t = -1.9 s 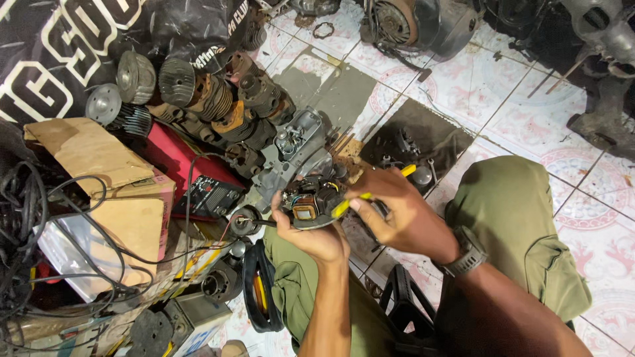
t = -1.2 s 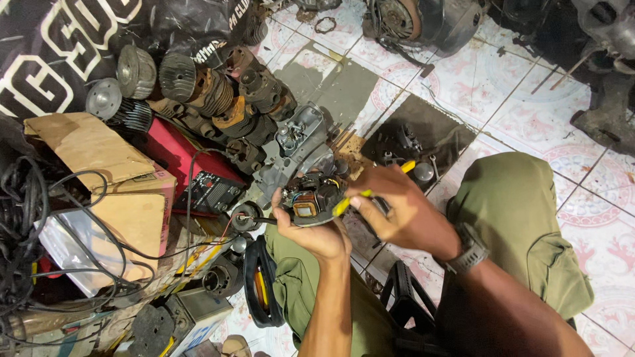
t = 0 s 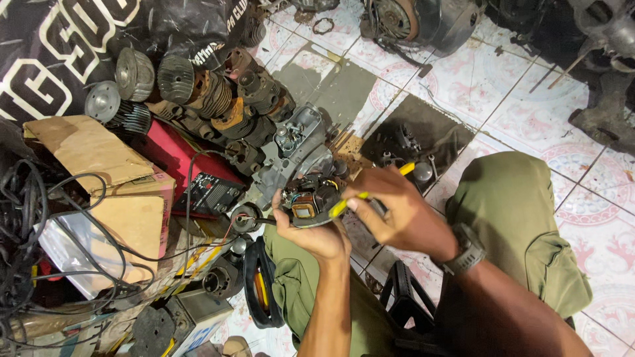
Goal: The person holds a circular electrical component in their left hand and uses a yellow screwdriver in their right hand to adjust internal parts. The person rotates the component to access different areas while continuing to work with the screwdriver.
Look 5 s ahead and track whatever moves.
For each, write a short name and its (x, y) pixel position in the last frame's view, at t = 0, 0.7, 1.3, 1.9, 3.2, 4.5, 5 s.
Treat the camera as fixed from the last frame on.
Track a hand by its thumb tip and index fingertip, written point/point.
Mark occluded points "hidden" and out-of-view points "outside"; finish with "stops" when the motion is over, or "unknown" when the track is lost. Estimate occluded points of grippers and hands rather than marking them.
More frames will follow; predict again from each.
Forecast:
right hand: (352, 206)/(343, 204) (356, 197)/(350, 193) (356, 196)/(350, 192) (357, 196)/(352, 194) (353, 204)/(343, 201) (358, 197)/(351, 195) (353, 204)/(348, 202)

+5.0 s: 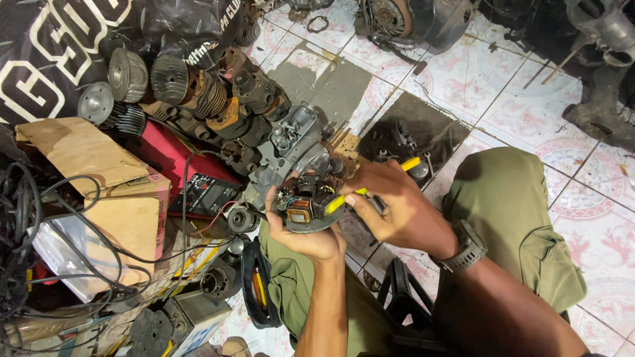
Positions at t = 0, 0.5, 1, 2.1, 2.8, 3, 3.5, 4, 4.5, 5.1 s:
left hand: (267, 223)/(274, 197) (270, 221)/(275, 195) (264, 218)/(273, 192) (271, 211)/(284, 193) stops

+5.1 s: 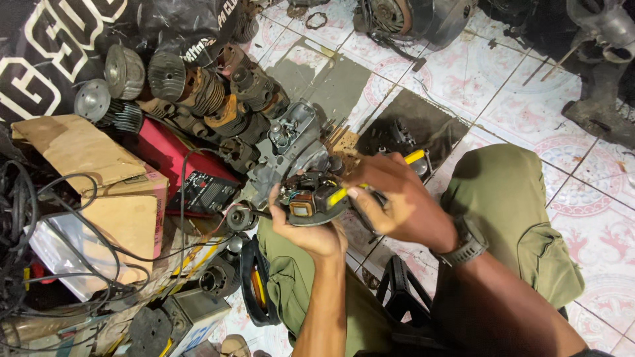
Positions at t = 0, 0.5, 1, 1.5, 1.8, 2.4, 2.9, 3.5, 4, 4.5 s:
yellow-handled brush tool: (363, 185) (364, 183) (357, 191) (358, 194) (357, 197) (361, 189) (362, 189) (346, 201) stops
left hand: (272, 214)/(279, 192) (261, 208)/(280, 186) (268, 210)/(278, 191) (268, 212)/(267, 192) (267, 212)/(264, 190) (268, 212)/(265, 189) (267, 212)/(263, 191) (275, 200)/(264, 180) (282, 194)/(276, 171) (279, 195)/(276, 174)
right hand: (352, 193)/(345, 193) (350, 192)/(346, 193) (345, 197)/(339, 199) (348, 201)/(341, 203) (350, 207)/(344, 209) (348, 196)/(344, 197) (353, 196)/(345, 198) (349, 203)/(348, 203) (351, 207)/(352, 211) (353, 207)/(348, 211)

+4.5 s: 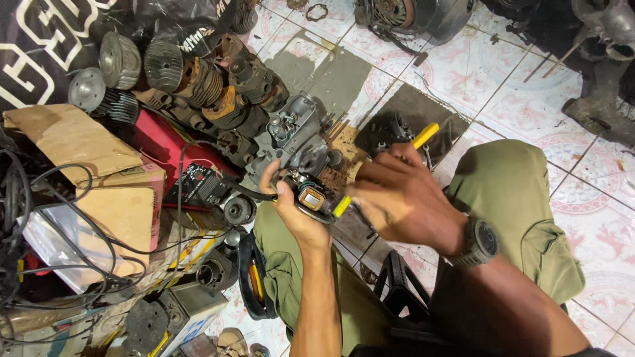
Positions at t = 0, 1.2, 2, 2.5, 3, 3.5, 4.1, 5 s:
round stator plate with coils and cable: (308, 195) (307, 196) (308, 197) (307, 199) (316, 191) (329, 184) (325, 184) (310, 190)
yellow-handled brush tool: (347, 200) (352, 194) (346, 207) (355, 182) (373, 185) (372, 182) (362, 181) (362, 187)
left hand: (280, 188)/(277, 167) (281, 185)/(279, 164) (280, 189)/(272, 168) (277, 191)/(271, 169) (277, 185)/(310, 164) (296, 175)/(343, 171) (283, 181)/(301, 165) (278, 194)/(267, 180)
right hand: (356, 202)/(351, 206) (363, 194)/(356, 197) (355, 208)/(352, 212) (371, 183)/(365, 186) (352, 193)/(348, 180) (354, 192)/(350, 175) (355, 188)/(356, 185) (341, 194)/(346, 191)

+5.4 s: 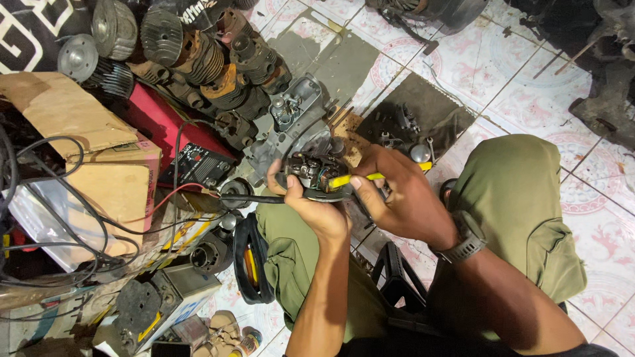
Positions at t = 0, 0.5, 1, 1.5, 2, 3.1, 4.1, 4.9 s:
yellow-handled brush tool: (375, 177) (380, 174) (370, 179) (379, 175) (370, 180) (365, 190) (351, 197) (344, 199)
left hand: (289, 182)/(276, 167) (272, 188)/(272, 168) (272, 188)/(276, 167) (272, 187)/(276, 167) (273, 187)/(278, 170) (267, 186)/(280, 165) (263, 194)/(269, 160) (263, 198)/(269, 165)
right hand: (354, 182)/(358, 182) (360, 180)/(364, 183) (352, 185)/(354, 186) (359, 183)/(363, 185) (353, 186)/(358, 187) (352, 198)/(352, 199) (359, 201)/(361, 208) (354, 206)/(362, 213)

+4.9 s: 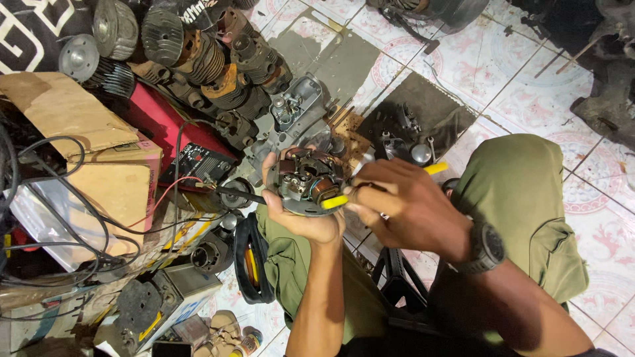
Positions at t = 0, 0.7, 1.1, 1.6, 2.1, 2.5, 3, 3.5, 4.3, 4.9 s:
yellow-handled brush tool: (345, 199) (340, 201) (340, 202) (343, 199) (346, 194) (345, 197) (348, 194) (341, 202) (368, 188) (355, 190)
left hand: (264, 199)/(270, 165) (262, 199)/(270, 168) (261, 204)/(262, 169) (261, 201)/(264, 171) (256, 203)/(264, 171) (251, 202)/(258, 174) (256, 203)/(264, 175) (261, 205)/(266, 176) stops

